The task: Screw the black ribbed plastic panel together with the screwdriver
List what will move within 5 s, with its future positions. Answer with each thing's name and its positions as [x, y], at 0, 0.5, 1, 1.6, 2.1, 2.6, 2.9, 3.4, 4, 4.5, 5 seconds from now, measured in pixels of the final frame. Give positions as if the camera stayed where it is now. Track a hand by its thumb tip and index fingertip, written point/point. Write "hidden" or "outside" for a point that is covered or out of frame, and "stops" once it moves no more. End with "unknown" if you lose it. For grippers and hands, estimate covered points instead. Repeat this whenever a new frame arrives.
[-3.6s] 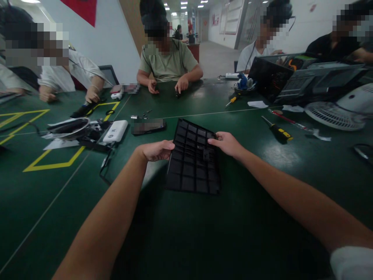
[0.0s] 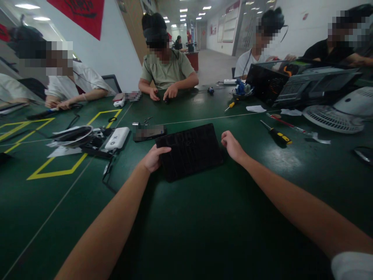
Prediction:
small silver screw: hidden hidden hidden hidden [192, 145] [194, 145] [192, 145] [192, 143] [191, 142] [190, 141] [192, 137]
black and yellow screwdriver: [276, 135] [276, 135] [276, 135] [276, 135] [276, 135] [276, 135] [276, 135] [276, 135] [276, 135] [278, 133] [263, 129]
left hand: [173, 150]/[174, 143] [175, 150]/[175, 144] [176, 152]/[176, 145] [177, 152]/[176, 146] [177, 152]/[177, 146] [177, 152]/[177, 146] [177, 153]/[177, 146] [177, 153]/[177, 146] [177, 153]/[176, 147] [179, 155]/[177, 146] [181, 148]/[176, 142]
right hand: [222, 138]/[221, 141] [221, 144]/[220, 140] [222, 144]/[221, 138] [219, 132]/[222, 124] [192, 145]/[191, 135] [193, 145]/[192, 136] [191, 146]/[190, 136] [193, 144]/[189, 137] [233, 124]/[235, 119] [272, 132]/[282, 130] [259, 133]/[263, 129]

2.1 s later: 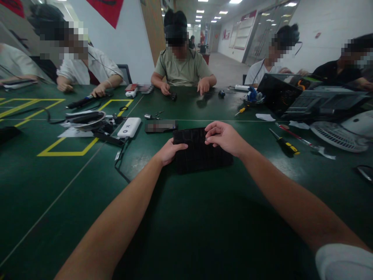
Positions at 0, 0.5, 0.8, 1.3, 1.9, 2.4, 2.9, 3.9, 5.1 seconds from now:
black ribbed plastic panel: [202, 149] [203, 149] [203, 149] [203, 150] [204, 149] [202, 148] [204, 144] [205, 145] [205, 141]
small silver screw: [206, 142] [206, 142] [205, 142] [204, 141] [204, 139] [203, 139] [204, 135] [205, 137] [205, 133]
black and yellow screwdriver: [284, 143] [284, 143] [284, 143] [284, 143] [284, 143] [285, 143] [271, 137] [269, 137] [249, 118]
right hand: [207, 143]/[206, 132] [206, 143]/[206, 134] [204, 143]/[204, 134] [205, 142]/[202, 134] [246, 128]/[248, 124] [279, 141]/[288, 141] [267, 140]/[271, 137] [266, 140]/[268, 140] [253, 122]/[250, 120]

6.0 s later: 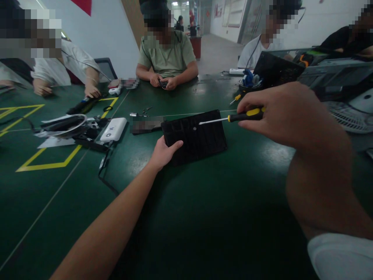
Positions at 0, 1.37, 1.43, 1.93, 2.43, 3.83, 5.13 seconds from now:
black and yellow screwdriver: [233, 117] [221, 122] [222, 122] [221, 123] [223, 119] [220, 123] [222, 126]
right hand: [241, 120]/[237, 115] [228, 121]/[220, 121] [228, 122]/[221, 121] [226, 124]/[222, 122] [227, 122]/[220, 123] [225, 124]/[219, 123] [226, 124]/[226, 125]

